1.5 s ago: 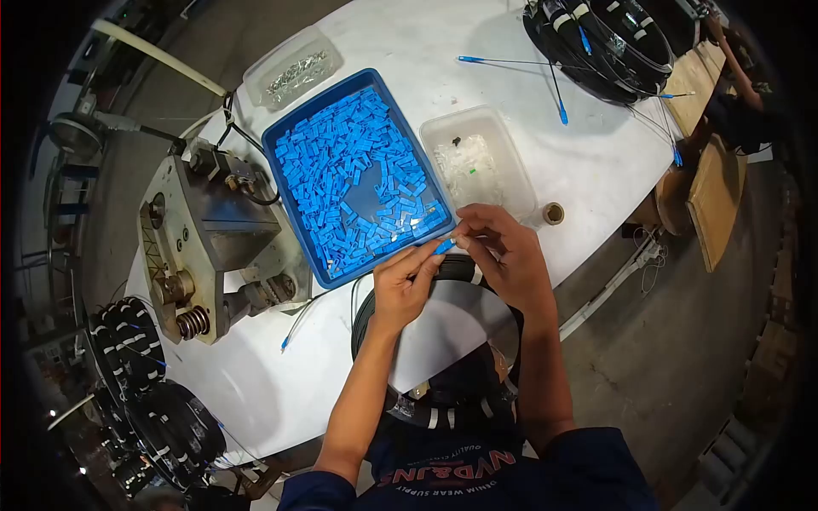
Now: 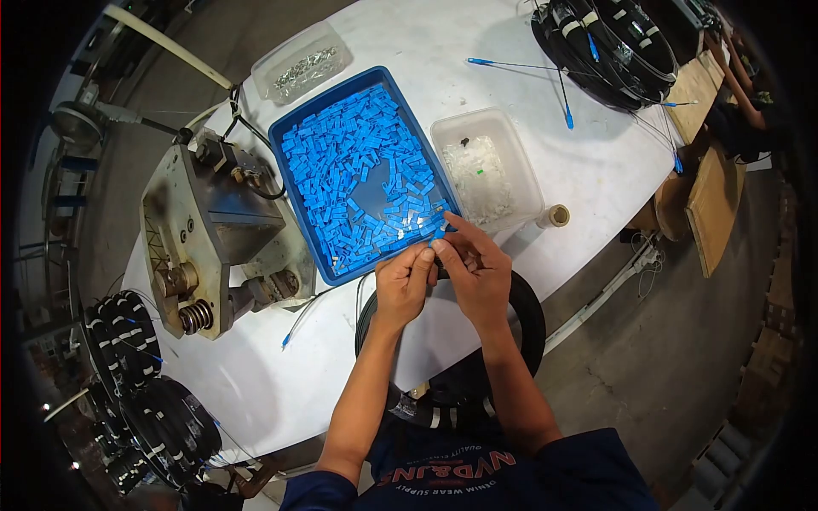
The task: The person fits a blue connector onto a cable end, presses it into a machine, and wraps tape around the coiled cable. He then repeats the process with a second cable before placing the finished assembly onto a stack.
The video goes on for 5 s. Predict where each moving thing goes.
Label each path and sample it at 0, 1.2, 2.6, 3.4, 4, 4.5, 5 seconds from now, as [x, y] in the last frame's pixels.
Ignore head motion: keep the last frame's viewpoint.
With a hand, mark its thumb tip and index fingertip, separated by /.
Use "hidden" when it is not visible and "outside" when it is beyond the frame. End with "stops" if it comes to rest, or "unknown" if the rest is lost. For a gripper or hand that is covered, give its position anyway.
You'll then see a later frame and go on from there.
coiled black cable with white tape bands: [447, 342] [449, 347] [399, 389] [361, 393] [359, 403] [363, 397] [353, 408]
blue plastic connector: [432, 245] [440, 240] [397, 312] [368, 314] [339, 318] [337, 319] [334, 323]
thin yellowish-white tape strip: [304, 304] [304, 304] [304, 304] [304, 304] [304, 304] [286, 312] [205, 341]
left hand: [429, 248]/[439, 258] [433, 249]/[442, 259] [346, 372]/[304, 349] [279, 360]/[284, 341] [285, 363]/[284, 348] [269, 314]/[264, 307] [227, 326]/[204, 325]
right hand: [438, 246]/[447, 216] [444, 249]/[449, 227] [393, 317]/[398, 306] [348, 325]/[360, 305] [326, 328]/[323, 308] [325, 325]/[323, 312] [320, 327]/[319, 314]

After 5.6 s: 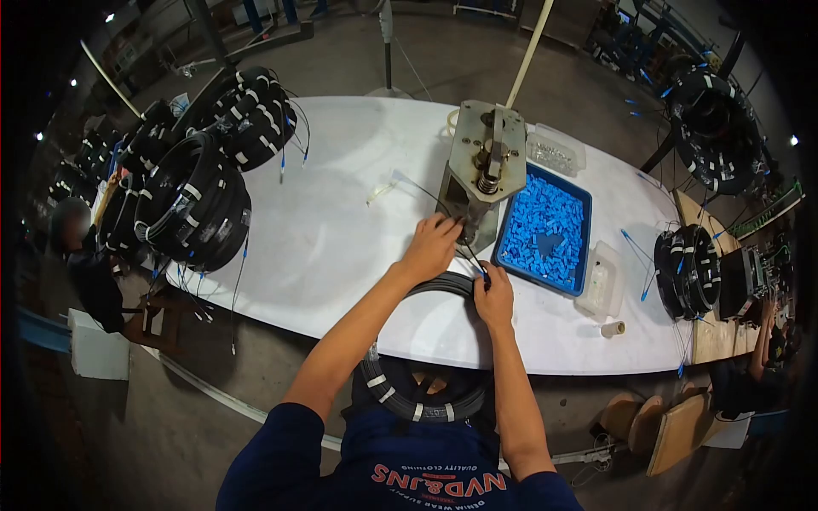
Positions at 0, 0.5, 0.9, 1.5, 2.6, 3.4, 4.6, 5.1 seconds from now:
coiled black cable with white tape bands: [428, 346] [434, 347] [436, 351] [444, 353] [452, 354] [440, 347] stops
blue plastic connector: [486, 276] [479, 258] [478, 270] hidden [451, 283] [466, 272] stops
left hand: [451, 246]/[459, 219] [423, 271]/[424, 259] [433, 255]/[437, 246] [447, 295]/[450, 292] [430, 288]/[427, 287] [458, 244]/[457, 245] [456, 230]/[448, 236] [457, 230]/[450, 236]
right hand: [481, 275]/[483, 264] [481, 278]/[485, 279] [514, 290]/[514, 289] [455, 295]/[442, 279] [454, 286]/[464, 280] [489, 260]/[491, 259] [485, 240]/[490, 244] [485, 241]/[489, 244]

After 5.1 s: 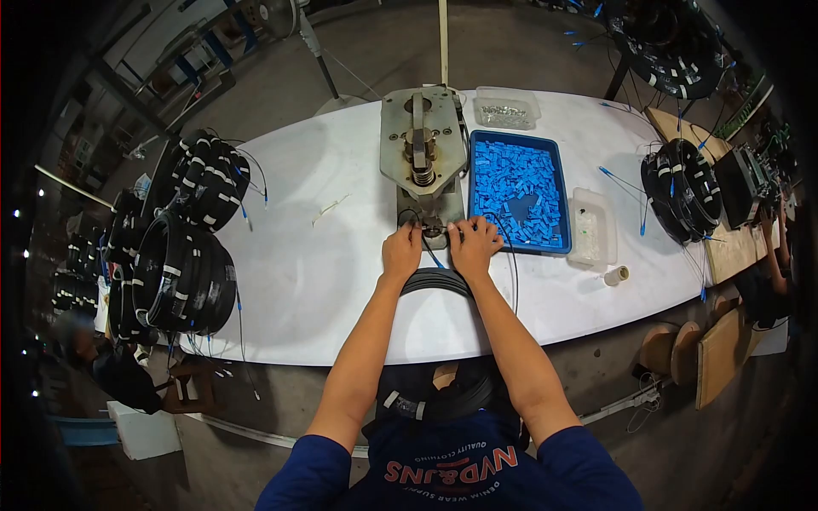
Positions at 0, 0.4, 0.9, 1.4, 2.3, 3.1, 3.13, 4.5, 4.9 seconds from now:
left hand: [419, 225]/[415, 233] [419, 225]/[415, 231] [418, 226]/[416, 233] [418, 226]/[415, 233] [422, 236]/[420, 226] [434, 252]/[414, 226] stops

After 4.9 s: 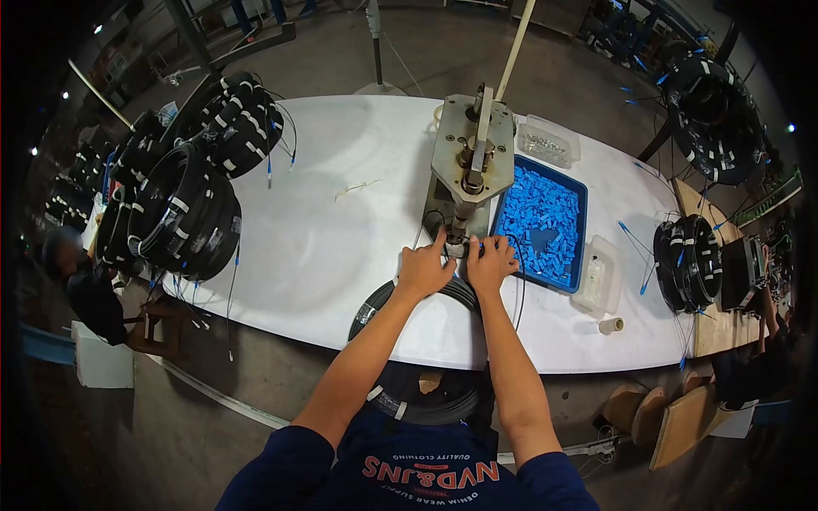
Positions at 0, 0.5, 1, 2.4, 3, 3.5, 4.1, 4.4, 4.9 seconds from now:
left hand: [452, 262]/[441, 229] [452, 262]/[441, 228] [453, 263]/[442, 229] [445, 236]/[444, 238] stops

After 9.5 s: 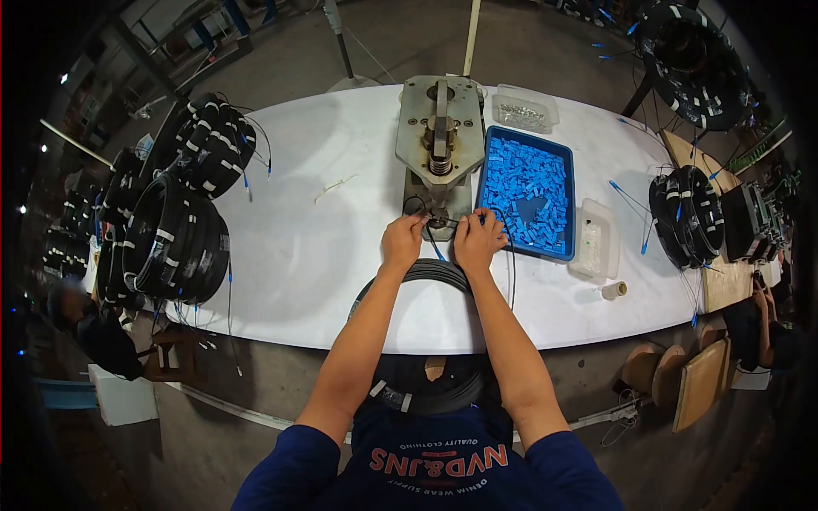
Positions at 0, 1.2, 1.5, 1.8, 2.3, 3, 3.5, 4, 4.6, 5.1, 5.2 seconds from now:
left hand: [424, 220]/[422, 218] [423, 220]/[421, 219] [423, 220]/[421, 217] [424, 220]/[421, 216] [424, 220]/[422, 216] [424, 220]/[423, 218] [424, 220]/[421, 217] [424, 219]/[422, 217] [426, 228]/[426, 222] [449, 239]/[454, 235] [466, 239]/[474, 240]
right hand: [463, 221]/[467, 221] [463, 221]/[467, 221] [463, 221]/[467, 221] [463, 221]/[467, 221] [463, 221]/[467, 221] [463, 221]/[467, 222] [463, 221]/[467, 222] [463, 220]/[467, 221] [464, 225]/[469, 224] [478, 256]/[476, 258] [476, 258]/[470, 263]

